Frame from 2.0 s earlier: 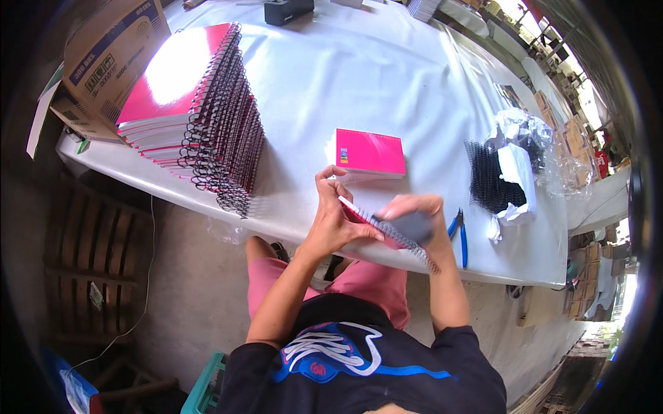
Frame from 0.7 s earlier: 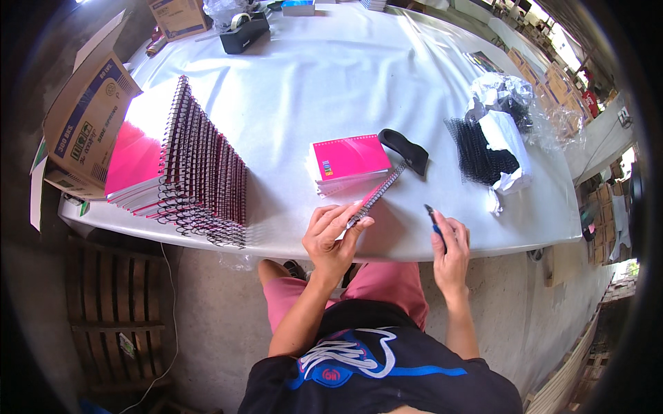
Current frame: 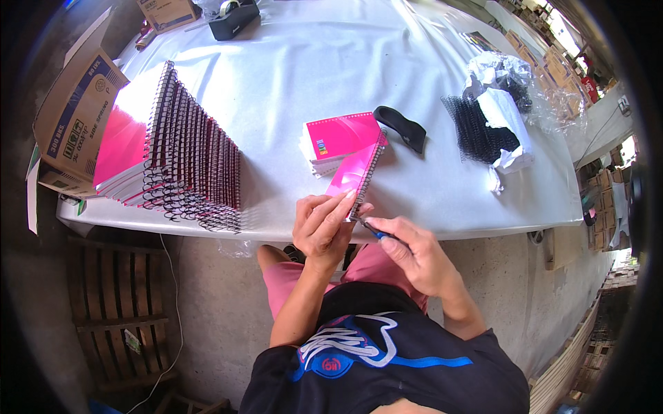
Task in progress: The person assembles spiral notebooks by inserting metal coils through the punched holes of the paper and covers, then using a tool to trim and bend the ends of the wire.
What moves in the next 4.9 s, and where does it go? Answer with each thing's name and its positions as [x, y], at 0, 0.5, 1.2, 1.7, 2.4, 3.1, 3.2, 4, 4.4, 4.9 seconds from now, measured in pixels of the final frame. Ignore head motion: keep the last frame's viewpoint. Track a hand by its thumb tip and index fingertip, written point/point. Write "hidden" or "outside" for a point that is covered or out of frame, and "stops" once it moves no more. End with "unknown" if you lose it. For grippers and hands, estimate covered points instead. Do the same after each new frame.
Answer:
blue-handled cutting pliers: [381, 235] [424, 190] [437, 187] [453, 184] stops
pink notebook: [352, 179] [347, 181] [144, 118] [122, 129] stops
pink notebook: [342, 136] [342, 136] [342, 136] [342, 136] [349, 126] [349, 127] [348, 127] [351, 127] [344, 122] [355, 160]
black wire spiral coil: [367, 180] [342, 160] [114, 135] hidden hidden hidden hidden hidden hidden hidden
black wire spiral coil: hidden hidden hidden hidden hidden [454, 104] [454, 105] [396, 149] [398, 142] [395, 157]
left hand: [357, 209]/[352, 194] [286, 195]/[257, 170] [108, 178]/[94, 156] [105, 277]/[77, 254] [342, 127]/[347, 120] [344, 141]/[358, 115] [342, 137]/[356, 115] [349, 149]/[359, 126] [346, 130]/[357, 89] [342, 159]/[350, 143]
right hand: [382, 246]/[370, 226] [422, 204]/[426, 180] [146, 60]/[147, 59] [234, 46]/[233, 38] [427, 119]/[437, 112] [459, 108]/[448, 85] [454, 111]/[441, 82] [383, 152]/[378, 133] [388, 111]/[375, 115] [384, 164]/[393, 121]

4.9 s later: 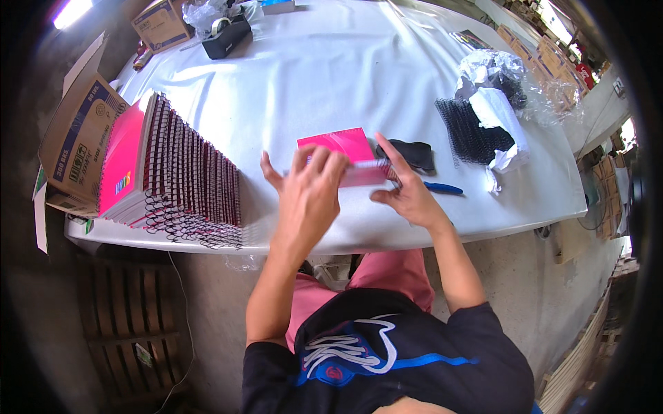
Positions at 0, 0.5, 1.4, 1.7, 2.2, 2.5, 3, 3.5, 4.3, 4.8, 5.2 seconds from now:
black rubber pad tool: [411, 155] [411, 155] [411, 155] [411, 155] [411, 155] [411, 155] [379, 197] [388, 195] [356, 177] [344, 176] [402, 151]
pink notebook: [347, 174] [331, 213] [334, 215] [332, 210] [336, 213] [339, 211] [348, 213] [348, 214] [353, 204] [357, 208] [356, 201]
black wire spiral coil: [386, 168] [391, 201] [384, 199] [387, 199] [399, 205] [408, 220] [407, 215] [390, 218] [372, 203] [370, 204] [365, 194]
left hand: [335, 173]/[341, 157] [371, 206]/[337, 201] [375, 209]/[345, 205] [371, 207]/[349, 204] [368, 215]/[347, 195] [372, 215]/[348, 202] [374, 219]/[340, 208] [375, 222]/[340, 205] [372, 212]/[317, 176] [372, 213]/[321, 179] [341, 194]/[330, 190]
right hand: [376, 176]/[383, 132] [391, 207]/[383, 194] [384, 195]/[376, 193] [385, 195]/[376, 194] [389, 204]/[377, 187] [402, 181]/[387, 161] [396, 201]/[386, 194] [384, 195]/[376, 188] [368, 182]/[359, 175] [362, 167]/[351, 156] [428, 180]/[435, 150]

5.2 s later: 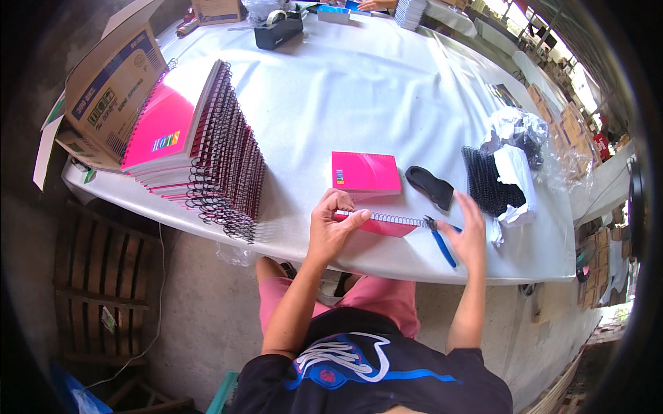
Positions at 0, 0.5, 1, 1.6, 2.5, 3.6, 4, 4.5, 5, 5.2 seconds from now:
blue-handled cutting pliers: [440, 237] [453, 239] [393, 239] [374, 266] hidden [447, 237] stops
pink notebook: [377, 224] [378, 216] [367, 200] [364, 197] [280, 100] [177, 113] [164, 107] stops
pink notebook: [366, 172] [366, 172] [366, 172] [366, 172] [366, 172] [366, 172] [366, 172] [370, 167] [374, 167] [380, 171]
black wire spiral coil: [387, 218] [388, 205] [380, 193] [378, 193] [253, 59] [203, 103] [192, 95] hidden hidden hidden
black wire spiral coil: hidden hidden hidden hidden hidden hidden hidden hidden [456, 154] [401, 187]
left hand: [365, 213]/[355, 207] [366, 212]/[356, 206] [358, 220]/[357, 202] [360, 225]/[359, 208] [153, 270]/[92, 240] [147, 158]/[137, 129] [146, 283]/[93, 243] [371, 184]/[372, 163] [369, 168]/[374, 150] [370, 191]/[378, 158]
right hand: [443, 219]/[455, 193] [438, 248]/[450, 224] [382, 259]/[386, 229] [387, 272]/[366, 248] [376, 50]/[364, 24] [213, 27]/[194, 52] [327, 74]/[328, 54] [469, 177]/[474, 170] [447, 170]/[443, 150] [401, 195]/[395, 175]

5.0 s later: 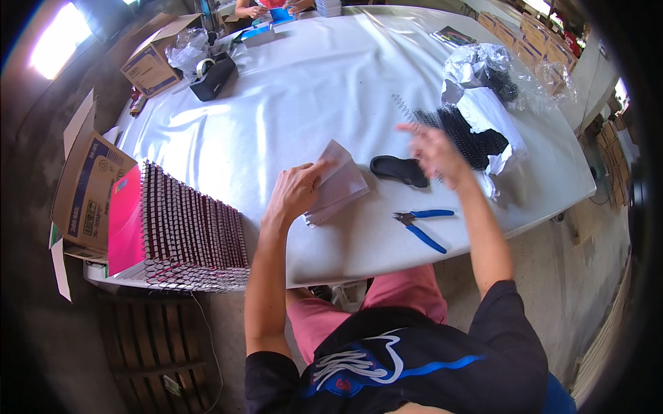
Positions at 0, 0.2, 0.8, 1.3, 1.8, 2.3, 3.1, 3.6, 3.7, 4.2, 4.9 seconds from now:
pink notebook: [336, 176] [343, 177] [335, 169] [336, 171] [338, 170] [337, 177] [336, 171] [336, 169] [335, 169] [333, 169] [325, 165]
black wire spiral coil: [414, 126] [372, 183] [368, 163] [369, 154] [376, 164] [379, 161] [382, 153] [383, 155] [383, 155] [382, 155] [373, 152]
left hand: [332, 179]/[331, 158] [342, 199]/[338, 164] [340, 194]/[339, 156] [334, 183]/[343, 160] [339, 191]/[340, 165] [324, 184]/[348, 161] [341, 196]/[343, 161] [340, 192]/[345, 160] [339, 191]/[344, 159] [339, 192]/[343, 159] [323, 173]/[324, 130]
right hand: [411, 147]/[401, 128] [374, 191]/[364, 172] [370, 174]/[365, 163] [366, 170]/[353, 154] [378, 178]/[366, 169] [375, 176]/[365, 163] [359, 174]/[362, 146] [356, 167]/[367, 145] [356, 165]/[367, 145] [352, 169]/[369, 141] [352, 154]/[382, 133]

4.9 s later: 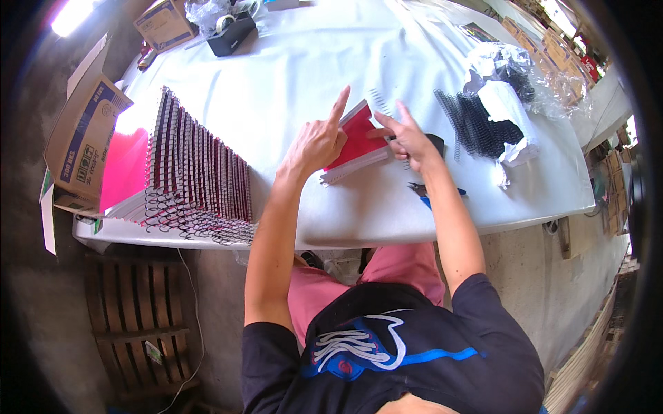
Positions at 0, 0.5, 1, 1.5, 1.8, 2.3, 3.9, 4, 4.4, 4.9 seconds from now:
black rubber pad tool: [433, 145] [433, 145] [433, 145] [433, 145] [433, 145] [433, 145] [376, 194] [377, 192] [372, 183] [377, 183]
pink notebook: [344, 126] [356, 171] [342, 201] [342, 196] [342, 195] [342, 198] [356, 214] [357, 214] [363, 207] [364, 205]
black wire spiral coil: [392, 122] [409, 158] [405, 185] [398, 187] [399, 188] [400, 192] [409, 224] [413, 221] [408, 213] [395, 208]
left hand: [340, 134]/[348, 92] [339, 176]/[349, 162] [380, 201]/[353, 193] [378, 198]/[354, 173] [376, 198]/[353, 176] [378, 199]/[352, 181] [380, 226]/[348, 208] [380, 227]/[348, 208] [378, 216]/[338, 191] [373, 216]/[319, 184]
right hand: [374, 119]/[400, 106] [396, 167]/[389, 142] [408, 192]/[399, 171] [398, 191]/[389, 183] [403, 191]/[388, 185] [399, 193]/[385, 174] [386, 196]/[377, 191] [385, 192]/[376, 188] [377, 180]/[367, 175] [369, 187]/[358, 177]

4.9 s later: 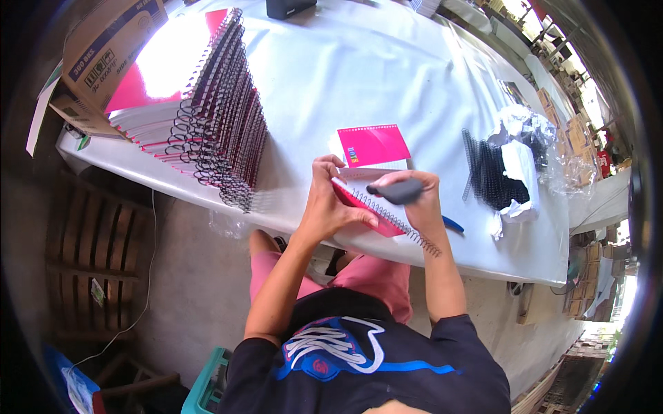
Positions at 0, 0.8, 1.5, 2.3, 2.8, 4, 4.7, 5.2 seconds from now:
blue-handled cutting pliers: [452, 225] [452, 225] [399, 226] [426, 216] hidden [434, 221] stops
black rubber pad tool: [399, 191] [418, 153] [418, 153] [418, 153] hidden [441, 175] [450, 186] [450, 186]
pink notebook: [368, 209] [372, 212] [360, 174] [373, 185] [172, 3] [156, 67] stops
pink notebook: [373, 146] [373, 146] [373, 146] [373, 146] [373, 146] [375, 145] [385, 152] [376, 138]
black wire spiral coil: [398, 221] [382, 206] [364, 174] [375, 162] outside [132, 80] hidden hidden
black wire spiral coil: hidden hidden hidden hidden hidden hidden [475, 162] [427, 150]
left hand: [378, 223]/[337, 174] [356, 198]/[345, 182] [353, 197]/[354, 176] [313, 182]/[311, 164] [81, 161]/[57, 129] [361, 178]/[367, 152] [373, 167]/[374, 146] [371, 136]/[382, 123]
right hand: [385, 193]/[380, 180] [433, 182]/[443, 153] [382, 242]/[385, 214] [416, 218]/[431, 196] outside [438, 175]/[441, 145] [477, 159]/[479, 155] [417, 171]/[410, 151]

